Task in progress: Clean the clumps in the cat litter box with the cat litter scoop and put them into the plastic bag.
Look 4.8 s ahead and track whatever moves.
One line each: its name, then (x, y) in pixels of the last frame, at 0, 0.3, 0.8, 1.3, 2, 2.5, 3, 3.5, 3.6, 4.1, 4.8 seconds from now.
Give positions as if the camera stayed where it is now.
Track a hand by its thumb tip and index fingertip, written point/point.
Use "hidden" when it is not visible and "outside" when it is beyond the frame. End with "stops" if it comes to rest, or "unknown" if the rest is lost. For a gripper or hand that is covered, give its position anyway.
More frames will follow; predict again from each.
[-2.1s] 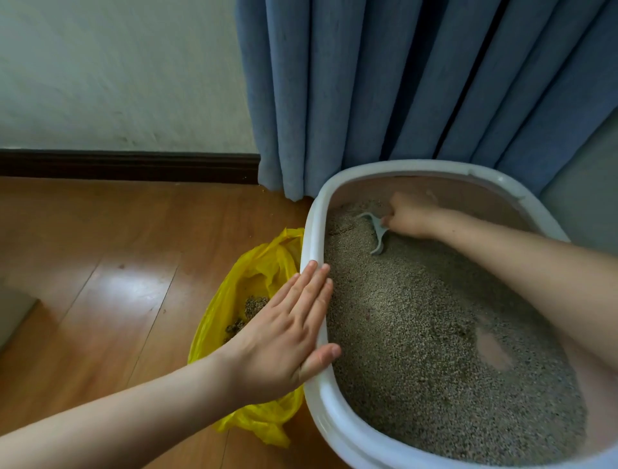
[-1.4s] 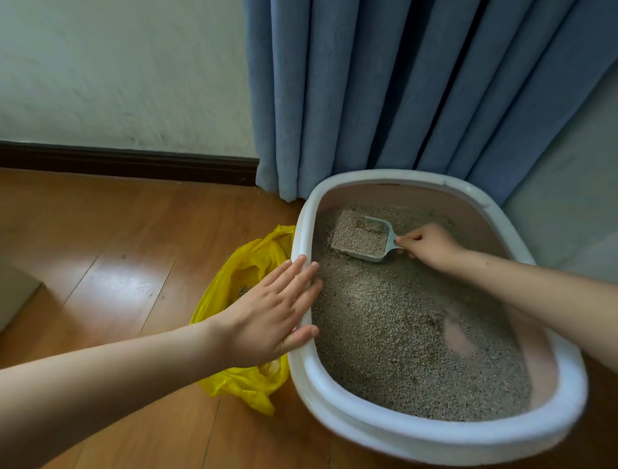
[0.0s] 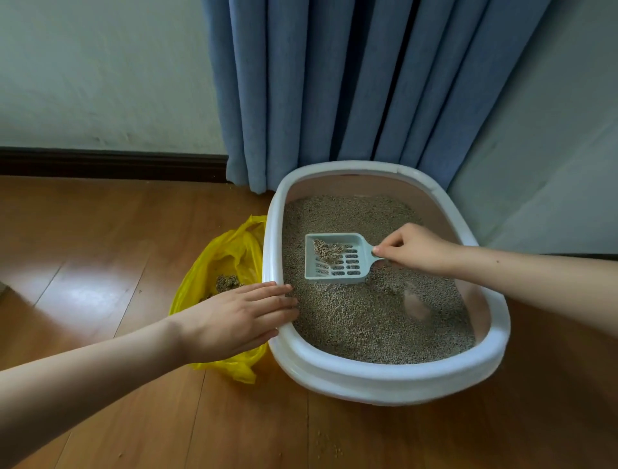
light blue slotted litter scoop: (351, 256) (335, 258) (253, 249) (239, 248) (312, 208) (452, 278) (394, 275) (355, 279) (357, 283) (354, 282) (364, 291)
left hand: (279, 328)/(296, 309) (274, 326)/(295, 309) (184, 269)/(189, 249) (173, 286)/(178, 263) (197, 274)/(202, 257) (286, 339)/(288, 286) (289, 333)/(286, 282) stops
right hand: (370, 248)/(387, 267) (356, 249)/(371, 274) (278, 249)/(294, 262) (289, 253)/(270, 247) (328, 208)/(343, 229) (461, 260)/(483, 257) (400, 266)/(426, 272) (349, 274)/(365, 289) (349, 272)/(364, 291) (363, 276)/(378, 296) (380, 281)/(397, 301)

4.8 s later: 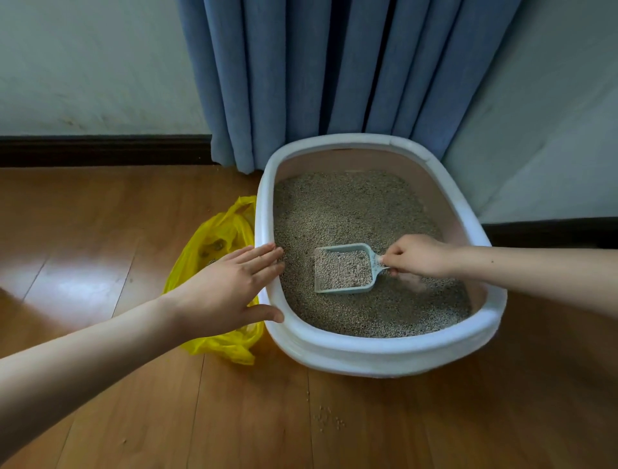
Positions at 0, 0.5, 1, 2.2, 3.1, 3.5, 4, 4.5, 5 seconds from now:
light blue slotted litter scoop: (359, 267) (357, 255) (354, 262) (339, 262) (224, 243) (213, 243) (295, 196) (394, 209) (403, 194)
left hand: (285, 312)/(277, 263) (285, 312)/(279, 262) (285, 312)/(279, 262) (280, 309)/(283, 261) (163, 279)/(170, 267) (166, 279)/(173, 270) (202, 254)/(188, 236) (288, 287)/(277, 242) (283, 303)/(276, 245)
right hand: (375, 256)/(393, 276) (374, 243)/(394, 268) (377, 256)/(387, 277) (363, 266)/(372, 276) (245, 244)/(255, 251) (274, 256)/(269, 263) (318, 198)/(323, 215) (412, 191)/(418, 202) (419, 175)/(424, 176)

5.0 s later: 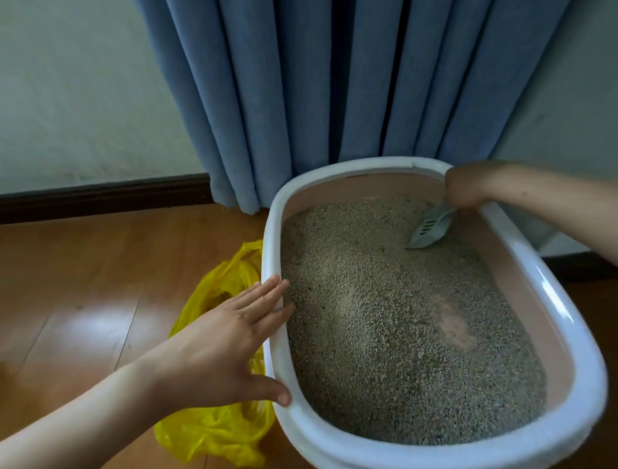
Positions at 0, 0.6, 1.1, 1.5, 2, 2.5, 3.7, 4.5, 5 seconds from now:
light blue slotted litter scoop: (436, 225) (332, 211) (319, 239) (329, 293) (376, 322) (395, 306) (456, 294) (404, 317) (391, 306)
left hand: (295, 395)/(285, 306) (294, 394)/(288, 302) (295, 396)/(294, 290) (296, 403)/(294, 283) (297, 401)/(295, 283) (299, 400)/(295, 283) (294, 407)/(294, 287) stops
right hand: (454, 201)/(460, 203) (339, 192)/(335, 191) (318, 223)/(327, 233) (329, 275)/(336, 283) (384, 305)/(395, 322) (424, 283)/(438, 307) (481, 256)/(491, 272) (434, 301)/(443, 321) (425, 288)/(432, 324)

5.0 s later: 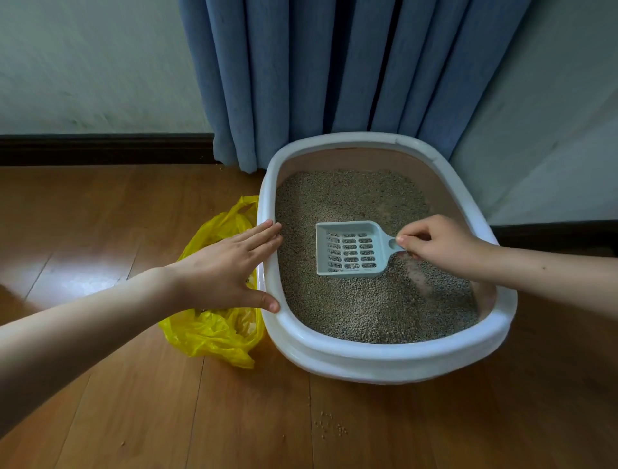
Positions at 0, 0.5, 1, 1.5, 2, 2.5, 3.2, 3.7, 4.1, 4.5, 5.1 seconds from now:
light blue slotted litter scoop: (365, 247) (351, 246) (311, 262) (347, 254) (320, 289) (443, 248) (439, 232) (369, 269) (339, 251) (350, 250) (347, 259)
left hand: (283, 307)/(287, 229) (281, 307)/(283, 232) (264, 306)/(275, 279) (284, 325)/(289, 304) (283, 321)/(288, 306) (282, 318)/(288, 306) (287, 323)/(295, 296) (287, 321)/(295, 283) (281, 319)/(290, 285) (282, 322)/(291, 285) (278, 316)/(290, 285)
right hand: (393, 235)/(395, 259) (388, 226)/(388, 227) (325, 249)/(344, 251) (359, 246)/(381, 239) (332, 279)/(362, 282) (454, 236)/(475, 226) (462, 225)/(479, 238) (373, 267)/(389, 278) (359, 247)/(368, 266) (374, 248)/(385, 269) (369, 255)/(383, 276)

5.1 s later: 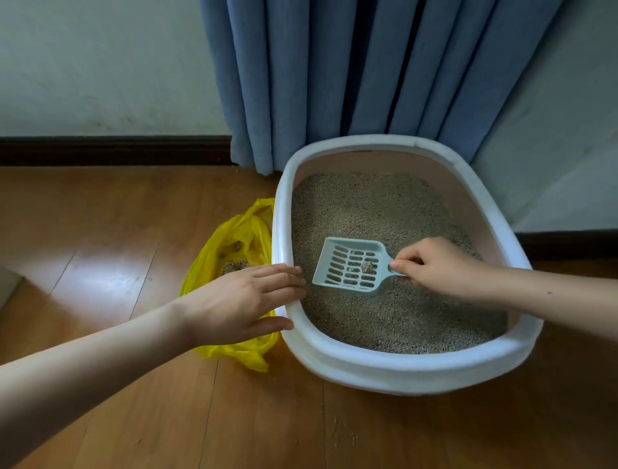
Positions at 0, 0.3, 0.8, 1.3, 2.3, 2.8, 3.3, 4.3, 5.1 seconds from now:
light blue slotted litter scoop: (365, 265) (327, 219) (235, 231) (346, 167) (348, 173) (431, 210) (407, 247) (454, 293) (454, 238)
left hand: (294, 321)/(306, 289) (246, 261)/(252, 249) (178, 274)/(179, 254) (220, 244)/(224, 232) (303, 309)/(303, 266) (313, 293)/(312, 258) (312, 292)/(309, 260) (307, 292)/(307, 254) (309, 293)/(309, 261)
right hand: (387, 261)/(402, 283) (351, 221)/(368, 243) (293, 234)/(286, 237) (369, 174)/(376, 195) (361, 158)/(375, 160) (443, 199)/(453, 202) (426, 242)/(438, 251) (464, 273)/(491, 267) (457, 215)/(473, 203)

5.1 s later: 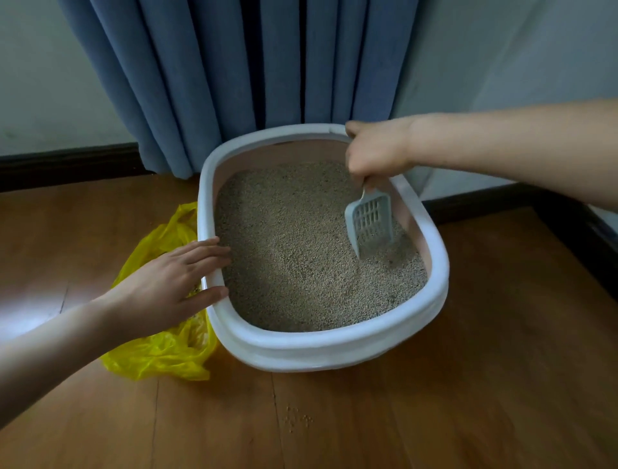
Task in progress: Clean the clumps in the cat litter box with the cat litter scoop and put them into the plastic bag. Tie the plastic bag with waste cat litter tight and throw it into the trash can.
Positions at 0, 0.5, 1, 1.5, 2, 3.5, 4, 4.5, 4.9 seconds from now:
light blue slotted litter scoop: (370, 214) (358, 198) (366, 203) (344, 192) (311, 180) (381, 256) (379, 273) (398, 277) (398, 277)
left hand: (230, 290)/(234, 259) (230, 290)/(234, 258) (230, 287)/(234, 261) (230, 286)/(233, 259) (230, 286)/(234, 259) (232, 291)/(232, 263) (231, 292)/(234, 262) (228, 288)/(236, 263) (165, 296)/(152, 295)
right hand: (368, 191)/(380, 179) (366, 173)/(368, 172) (359, 175)/(362, 176) (337, 167)/(340, 160) (314, 153)/(319, 148) (401, 249)/(409, 257) (406, 270)/(408, 275) (358, 254)/(375, 256) (174, 200)/(184, 205)

